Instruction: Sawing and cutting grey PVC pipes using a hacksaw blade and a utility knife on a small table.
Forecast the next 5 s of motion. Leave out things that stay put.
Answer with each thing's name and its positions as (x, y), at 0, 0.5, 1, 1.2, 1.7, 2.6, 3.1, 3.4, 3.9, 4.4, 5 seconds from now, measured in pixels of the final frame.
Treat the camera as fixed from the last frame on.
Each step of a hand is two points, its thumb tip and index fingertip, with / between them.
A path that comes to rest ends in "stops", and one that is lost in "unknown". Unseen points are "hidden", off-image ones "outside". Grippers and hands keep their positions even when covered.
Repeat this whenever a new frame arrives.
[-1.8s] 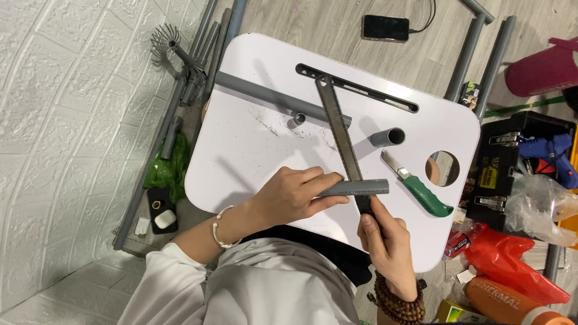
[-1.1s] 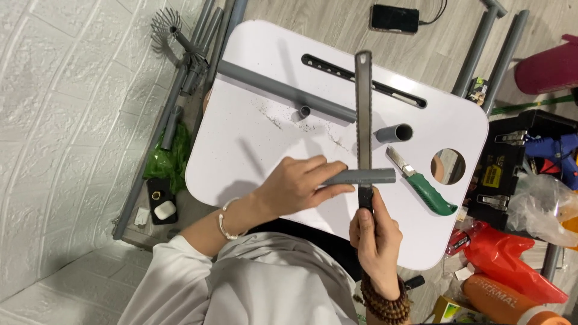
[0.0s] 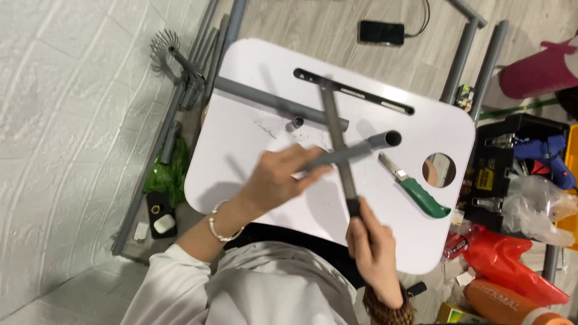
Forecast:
short grey PVC pipe: (336, 157) (352, 184) (332, 149) (339, 150) (326, 144) (344, 169) (347, 170) (331, 167) (315, 138) (317, 147) (315, 143)
hacksaw blade with black handle: (341, 153) (354, 142) (341, 156) (344, 148) (338, 161) (347, 155) (353, 153) (338, 154) (383, 149) (365, 165) (368, 151)
left hand: (326, 170)/(322, 151) (345, 195)/(341, 179) (323, 162)/(322, 142) (325, 164)/(327, 144) (316, 160)/(317, 141) (333, 182)/(333, 162) (336, 185)/(337, 163) (336, 182)/(329, 171) (302, 135)/(317, 156) (301, 138)/(321, 163) (307, 141)/(319, 162)
right hand: (355, 223)/(354, 198) (360, 220)/(363, 192) (352, 226)/(353, 198) (353, 223)/(355, 194) (355, 230)/(354, 202) (358, 224)/(358, 197) (358, 225)/(359, 198) (353, 221)/(352, 195) (385, 204)/(394, 176) (376, 204)/(386, 181) (381, 197)/(396, 177)

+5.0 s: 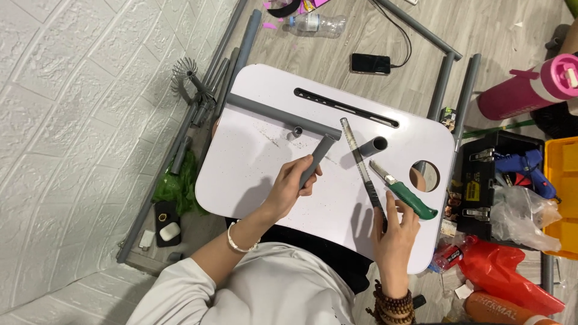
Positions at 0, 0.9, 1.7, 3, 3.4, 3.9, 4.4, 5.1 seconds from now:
short grey PVC pipe: (315, 161) (319, 170) (323, 178) (323, 183) (322, 182) (325, 184) (324, 191) (324, 189)
hacksaw blade with black handle: (362, 170) (361, 170) (338, 157) (314, 185) (344, 163) (313, 183) (372, 146) (372, 152)
left hand: (309, 159)/(319, 177) (318, 193)/(325, 181) (316, 188)/(327, 189) (321, 196)/(325, 182) (317, 192)/(321, 180) (322, 197)/(325, 178) (327, 198)/(325, 186) (327, 201)/(326, 183)
right hand: (376, 211)/(387, 191) (370, 215)/(377, 190) (366, 195)/(366, 177) (352, 209)/(345, 195) (371, 201)/(372, 185) (349, 214)/(342, 197) (394, 195)/(395, 178) (393, 199)/(394, 182)

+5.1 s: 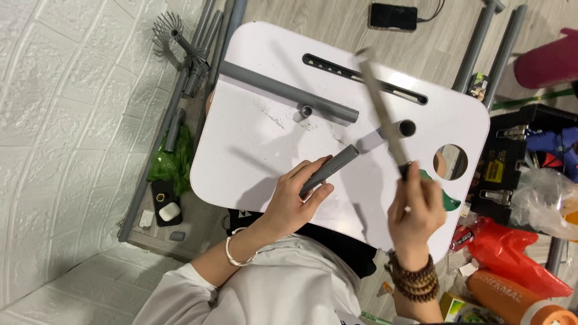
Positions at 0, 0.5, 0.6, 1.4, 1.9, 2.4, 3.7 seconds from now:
hacksaw blade with black handle: (387, 124) (372, 123) (362, 139) (350, 135) (375, 118) (393, 110) (389, 117)
left hand: (332, 185)/(331, 162) (332, 187)/(332, 163) (330, 182)/(331, 160) (329, 189)/(334, 163) (328, 190)/(332, 165) (320, 182)/(332, 169) (325, 177)/(333, 157)
right hand: (406, 178)/(410, 161) (395, 174)/(396, 156) (384, 180)/(386, 166) (382, 184)/(381, 167) (400, 168)/(401, 151) (409, 163)/(413, 144) (406, 169)/(409, 148)

